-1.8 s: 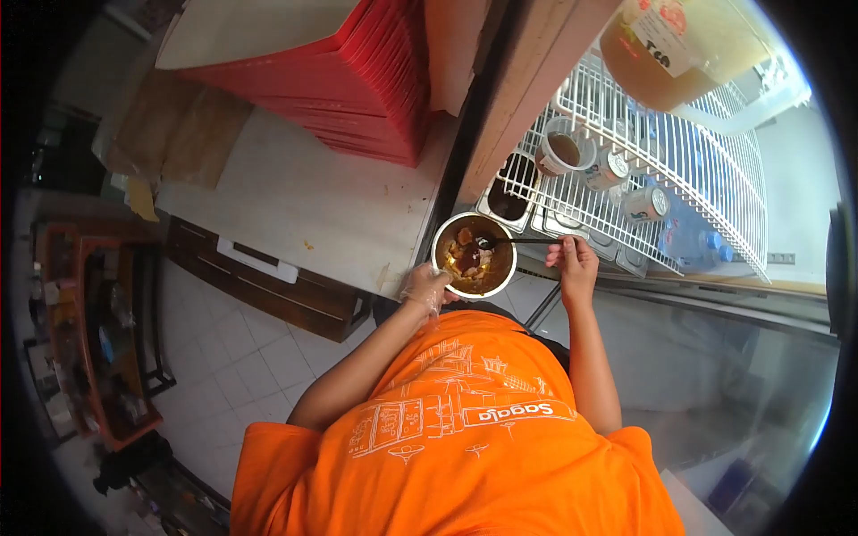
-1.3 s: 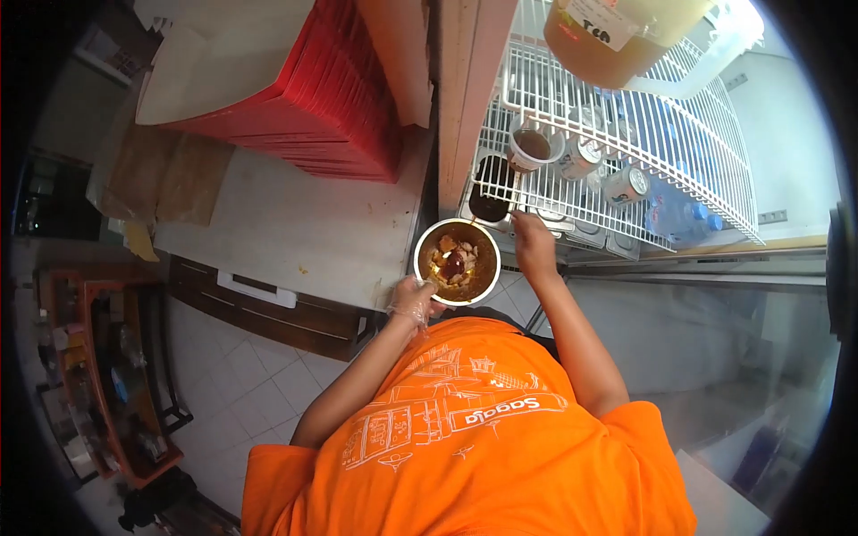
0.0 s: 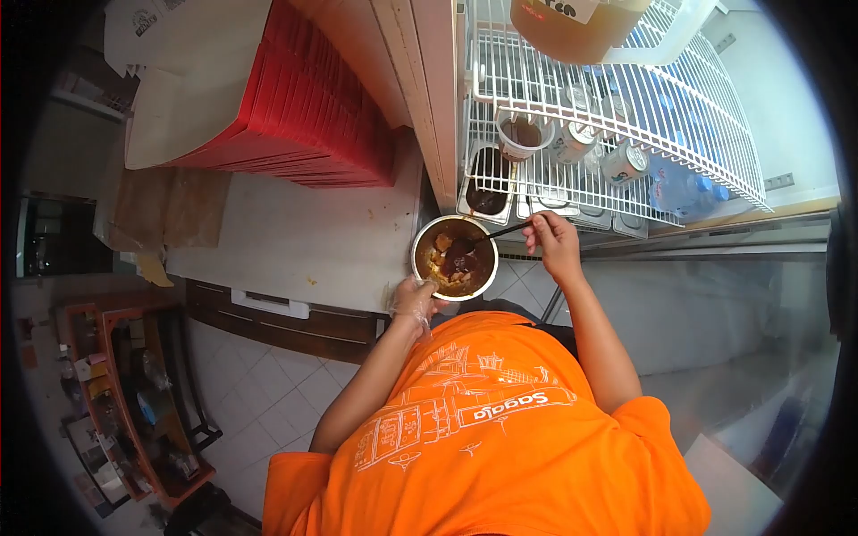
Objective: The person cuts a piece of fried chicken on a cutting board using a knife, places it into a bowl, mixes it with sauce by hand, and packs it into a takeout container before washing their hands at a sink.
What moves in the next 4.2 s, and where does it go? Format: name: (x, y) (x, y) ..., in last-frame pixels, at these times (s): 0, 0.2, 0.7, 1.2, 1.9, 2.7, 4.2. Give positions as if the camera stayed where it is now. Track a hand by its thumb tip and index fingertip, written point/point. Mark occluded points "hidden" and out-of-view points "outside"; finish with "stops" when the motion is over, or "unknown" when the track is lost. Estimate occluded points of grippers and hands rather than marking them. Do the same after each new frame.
metal mixing bowl: (454, 257) (452, 260) (453, 250) (429, 280) (335, 369) (304, 496) outside
long black spoon: (496, 234) (498, 233) (509, 197) hidden hidden hidden hidden
fried chicken pieces: (453, 259) (451, 262) (455, 248) (430, 276) (338, 365) (301, 492) outside
steel sauce container lid: (547, 197) (547, 197) (547, 197) (513, 187) (496, 191) hidden hidden
glass fridge door: (697, 335) (697, 335) (697, 335) (697, 335) (697, 335) outside hidden
left hand: (435, 279)/(435, 274) (433, 283)/(433, 276) (433, 275)/(430, 266) (411, 310)/(408, 303) (324, 393)/(323, 382) (303, 511)/(303, 499) outside
right hand: (534, 216)/(525, 220) (547, 212)/(538, 216) (527, 216)/(527, 209) (516, 166)/(518, 161) (499, 354)/(509, 349) (423, 466)/(434, 451) outside

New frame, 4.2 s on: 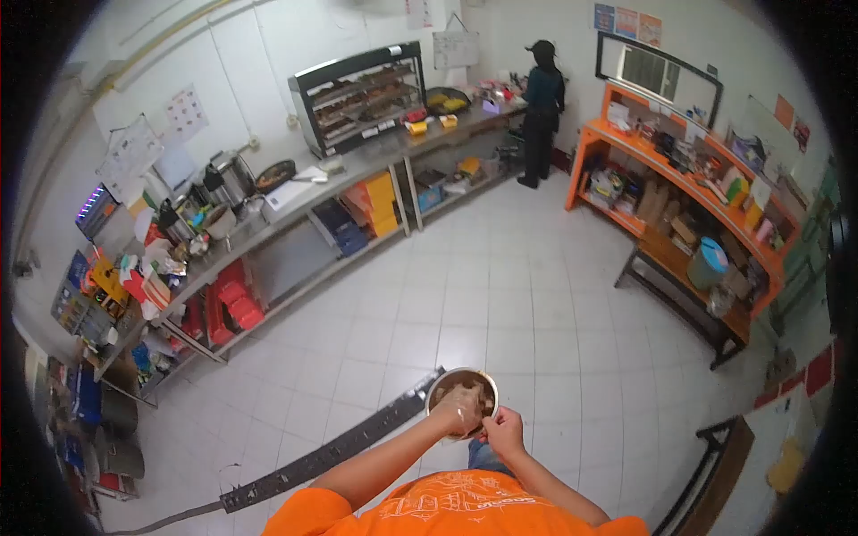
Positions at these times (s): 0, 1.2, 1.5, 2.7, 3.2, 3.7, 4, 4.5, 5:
metal mixing bowl: (463, 401) (445, 182) (452, 160) (391, 125) (389, 132) stops
fried chicken pieces: (468, 403) (454, 214) (460, 186) (395, 147) (391, 147) (390, 157) (393, 156) (392, 143) (391, 149)
left hand: (482, 413)/(477, 398) (459, 203)/(456, 208) (455, 181)/(454, 176) (397, 143)/(394, 145) (395, 144)/(394, 142) (393, 154)/(391, 153) (392, 151)/(392, 153) (395, 137)/(396, 140) (395, 142)/(393, 146)
right hand: (483, 413)/(489, 421) (461, 204)/(465, 207) (462, 179)/(464, 181) (401, 134)/(404, 134) (398, 138)/(400, 140) stops

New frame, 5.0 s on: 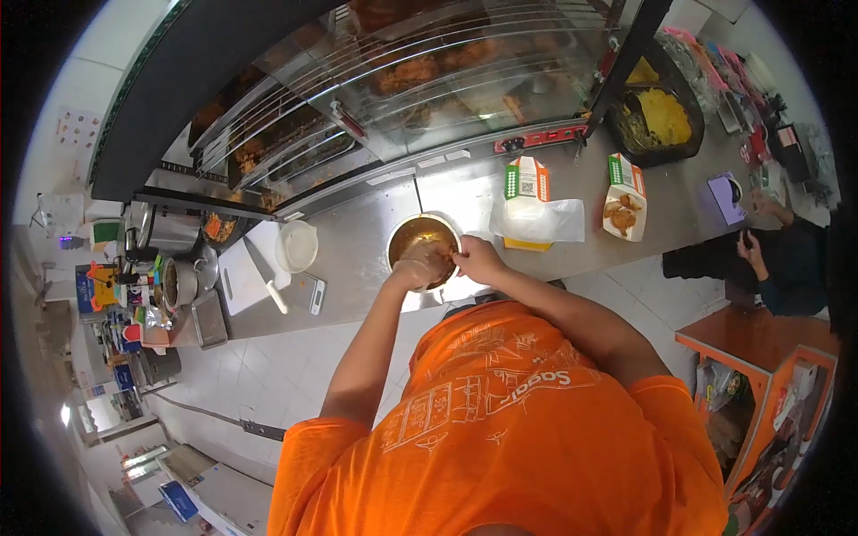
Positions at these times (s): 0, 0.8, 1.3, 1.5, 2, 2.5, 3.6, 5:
metal mixing bowl: (424, 251) (419, 252) (417, 246) (417, 244) (416, 242) (420, 242) (420, 242) (412, 235)
fried chicken pieces: (434, 260) (436, 261) (427, 249) (423, 243) (433, 243) (420, 244) (519, 228) (519, 228)
left hand: (447, 261)/(443, 257) (438, 238)/(447, 244) (431, 238)/(432, 241) (440, 246)/(437, 239) (433, 223)/(443, 229) (412, 221)/(427, 221) (429, 206)/(449, 209) (419, 238)/(425, 234)
right hand: (454, 251)/(464, 253) (451, 249)/(459, 251) (449, 249)/(459, 250) (448, 251)/(457, 252) (446, 251)/(452, 250) (522, 246)/(519, 264) (533, 246)/(539, 231) (436, 252)/(443, 250)

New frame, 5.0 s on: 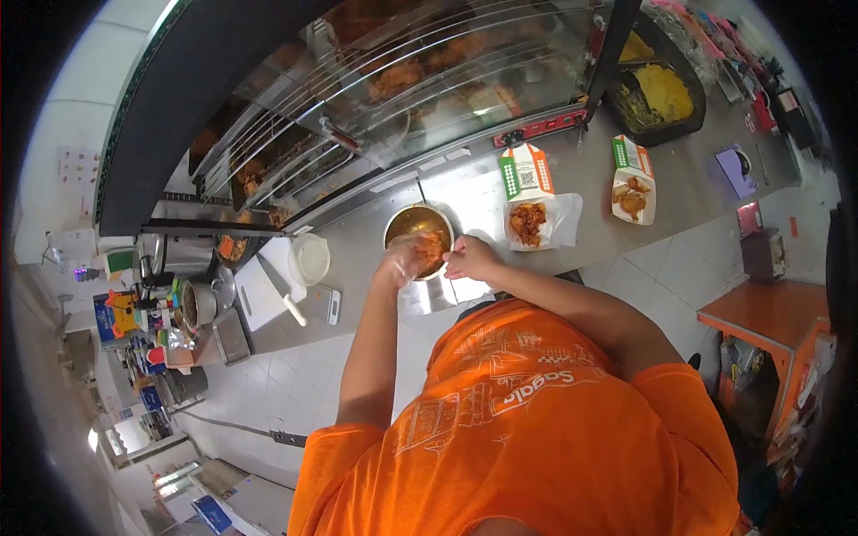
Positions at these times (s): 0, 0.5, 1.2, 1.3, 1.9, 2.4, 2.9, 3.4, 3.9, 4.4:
metal mixing bowl: (418, 240) (420, 241) (420, 241) (420, 241) (417, 241) (408, 244) (275, 314) (217, 353) (167, 349) (161, 349)
rectangular metal tray: (232, 338) (232, 338) (232, 338) (232, 338) (232, 338) (232, 338) (232, 338) (232, 338) (224, 370) (211, 431)
left hand: (427, 241)/(434, 237) (542, 209)/(551, 215) (515, 193)/(538, 197) (483, 205)/(493, 201) (382, 284)/(381, 268) (410, 416)/(409, 411) (432, 474)/(429, 470) (280, 378)/(286, 379) (232, 388)/(235, 387) (221, 443)/(223, 441)
right hand: (446, 254)/(453, 251) (554, 273)/(551, 268) (506, 255)/(514, 254) (487, 238)/(494, 237) (447, 204)/(456, 195) (436, 222)/(442, 220) (300, 297)/(302, 296) (232, 343)/(234, 342) (178, 340)/(178, 340) (181, 372)/(185, 373)

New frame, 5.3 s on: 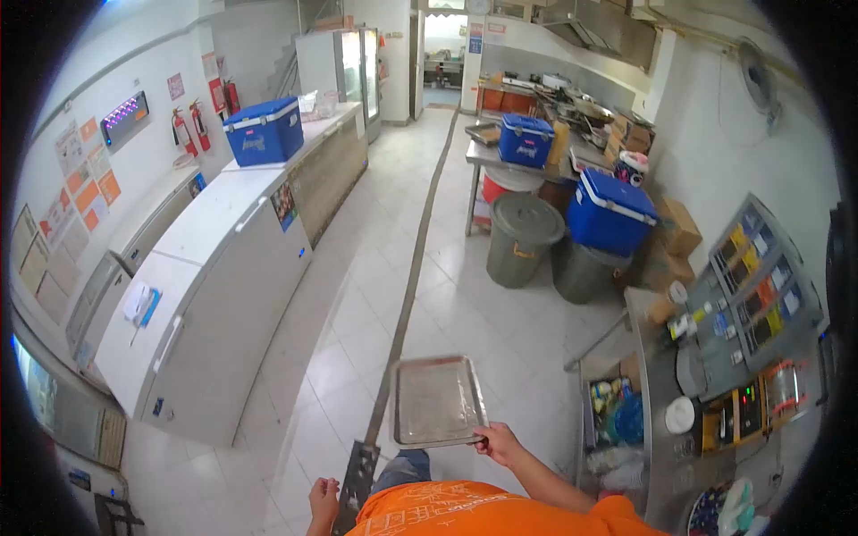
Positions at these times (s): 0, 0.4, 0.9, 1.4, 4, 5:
rectangular metal tray: (437, 401) (464, 281) (443, 167) (476, 132) hidden hidden
left hand: (331, 474)/(335, 481) (387, 271)/(387, 279) (337, 274)/(335, 290) (379, 187)/(375, 194) (473, 119)/(470, 122) (447, 97)/(447, 100)
right hand: (475, 426)/(476, 429) (481, 301)/(483, 304) (456, 177)/(456, 180) (476, 134)/(476, 136) (506, 68)/(505, 68) (465, 56)/(464, 56)

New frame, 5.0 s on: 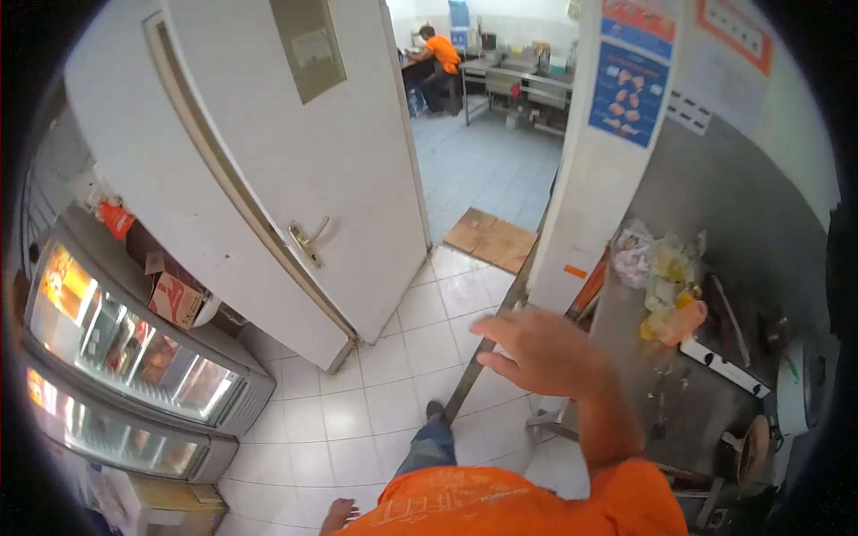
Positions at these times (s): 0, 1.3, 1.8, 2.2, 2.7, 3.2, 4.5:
left hand: (353, 494)/(352, 496) (429, 190)/(428, 196) (467, 125)/(467, 128) unknown
right hand: (489, 355)/(487, 334) (492, 152)/(495, 154) (554, 207)/(553, 211) unknown

